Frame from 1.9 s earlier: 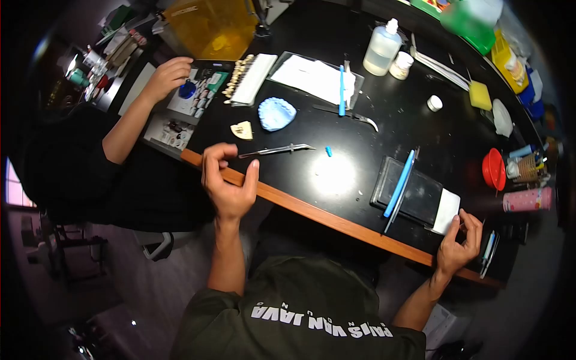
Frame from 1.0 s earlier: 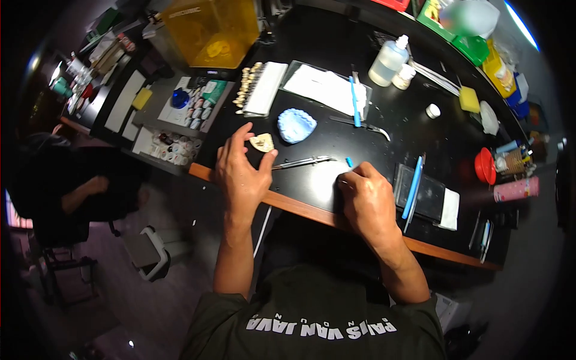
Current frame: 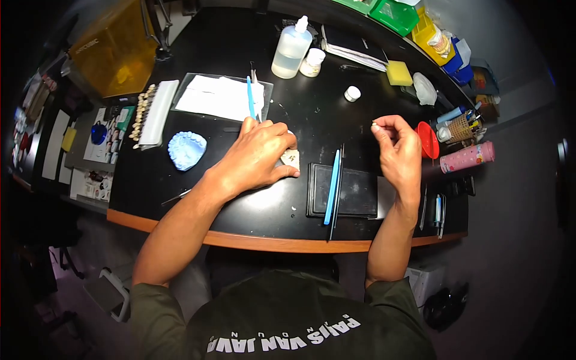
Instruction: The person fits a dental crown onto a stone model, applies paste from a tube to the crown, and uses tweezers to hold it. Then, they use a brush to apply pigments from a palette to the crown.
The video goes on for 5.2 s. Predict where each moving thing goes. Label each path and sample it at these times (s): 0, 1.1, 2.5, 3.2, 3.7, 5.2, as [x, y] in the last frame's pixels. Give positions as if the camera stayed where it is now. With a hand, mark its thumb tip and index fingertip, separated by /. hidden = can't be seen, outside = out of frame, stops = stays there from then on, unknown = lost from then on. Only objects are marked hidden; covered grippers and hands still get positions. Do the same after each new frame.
small white dental crown: [373, 127] hidden [291, 156] stops
left hand: [296, 176]/[291, 150] [283, 169]/[283, 149] [283, 170]/[283, 148] [283, 156]/[284, 154] stops
right hand: [373, 127]/[375, 125] [297, 158]/[294, 152] stops

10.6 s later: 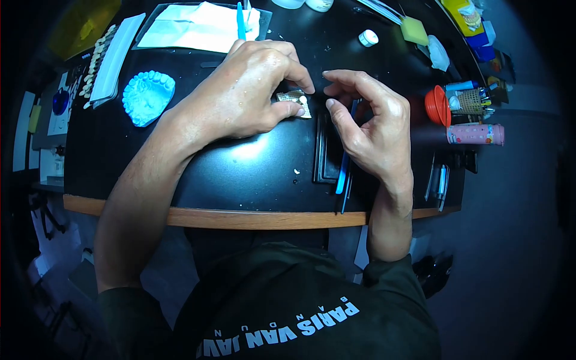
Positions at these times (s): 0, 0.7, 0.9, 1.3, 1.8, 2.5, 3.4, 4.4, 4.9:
small white dental crown: [302, 100] [301, 100] [303, 99] [324, 87] hidden hidden hidden hidden hidden
blue full-palate dental model: [148, 97] [148, 97] [148, 97] [148, 97] [148, 97] [148, 97] [136, 43] hidden hidden
left hand: [294, 105]/[300, 88] [295, 104]/[299, 90] [296, 101]/[300, 89] [320, 95]/[321, 83] [324, 84]/[329, 64] unknown
right hand: [338, 103]/[329, 79] [335, 103]/[328, 79] [331, 103]/[326, 83] [330, 87]/[330, 88] [343, 86]/[344, 81] [342, 85]/[343, 81] [355, 98]/[356, 95] [377, 91]/[388, 85] [379, 88]/[387, 86]

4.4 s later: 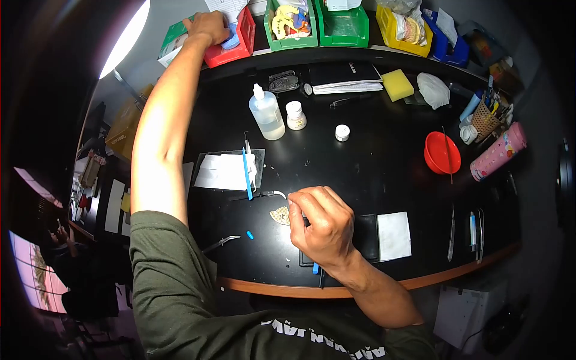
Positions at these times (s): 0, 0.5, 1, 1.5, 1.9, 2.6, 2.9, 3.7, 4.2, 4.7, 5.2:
small white dental crown: hidden hidden hidden hidden [301, 181] [313, 174] [313, 179] [311, 190] [305, 194] [310, 194] [310, 194]
blue horseshoe-shaped dental model: hidden hidden [192, 28] [235, 140] [270, 169] [292, 186] [292, 186] [291, 189] stops
left hand: [223, 35]/[223, 27] [230, 34]/[225, 28] [188, 23]/[193, 30] [241, 146]/[235, 145] [277, 187]/[265, 176] [284, 196]/[286, 189] [286, 198]/[290, 188] [282, 203]/[287, 195] [277, 209]/[288, 198] [275, 208]/[286, 196] [276, 208]/[287, 202]
right hand: [297, 203]/[294, 199] [297, 201]/[295, 200] [306, 193]/[304, 190] [314, 182]/[314, 175] [303, 184]/[303, 177] [315, 176]/[312, 169] [313, 181]/[312, 175] [313, 188]/[311, 185] [317, 194]/[310, 192] [313, 190]/[307, 187] [314, 190]/[307, 184]

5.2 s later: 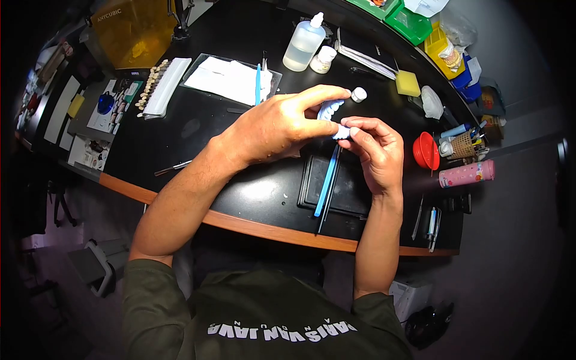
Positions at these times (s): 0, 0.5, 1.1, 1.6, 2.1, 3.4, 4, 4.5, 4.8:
small white dental crown: [348, 130] [355, 123] [355, 122] [354, 129] [353, 135] [361, 128] stops
blue horseshoe-shaped dental model: [331, 120] [340, 126] [341, 127] [334, 122] [332, 124] [346, 139] [335, 116] [339, 120] [339, 120]
left hand: [309, 131]/[337, 127] [335, 146]/[351, 141] [333, 142]/[351, 142] [328, 136]/[338, 115] [319, 135]/[335, 117] [336, 156]/[352, 159] [325, 128]/[338, 103] stops
right hand: [354, 128]/[348, 121] [359, 130]/[356, 109] [359, 130]/[358, 113] [363, 130]/[355, 120] [358, 138]/[353, 128] [364, 133]/[362, 115] [355, 136]/[354, 120] stops

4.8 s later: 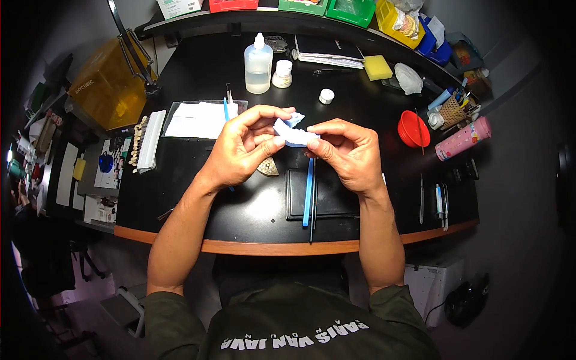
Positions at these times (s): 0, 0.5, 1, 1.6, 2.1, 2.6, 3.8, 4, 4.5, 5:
small white dental crown: [311, 136] [310, 136] [308, 138] [306, 140] [307, 142] [318, 130] [296, 145] [291, 149] [308, 137] [303, 139]
blue horseshoe-shaped dental model: [292, 133] [288, 132] [285, 132] [283, 133] [284, 134] [232, 115] [185, 167] stops
curved metal locking tweezers: [166, 215] [166, 215] [166, 215] [166, 215] [166, 215] [166, 215] [166, 215] [166, 215] [200, 200] [192, 173]
left hand: [281, 141]/[288, 116] [280, 145]/[285, 118] [279, 147]/[287, 122] [276, 147]/[285, 126] [276, 150]/[284, 133] [226, 130]/[228, 111] [179, 194]/[176, 184] [191, 195]/[187, 186] [193, 197]/[192, 190] [191, 171]/[192, 169]
right hand: [310, 145]/[307, 130] [308, 146]/[308, 128] [307, 148]/[306, 132] [306, 147]/[303, 135] [307, 149]/[304, 136] [316, 134]/[316, 126] [296, 150]/[295, 143] [292, 153]/[291, 145] [311, 139]/[309, 133] [305, 141]/[303, 135]

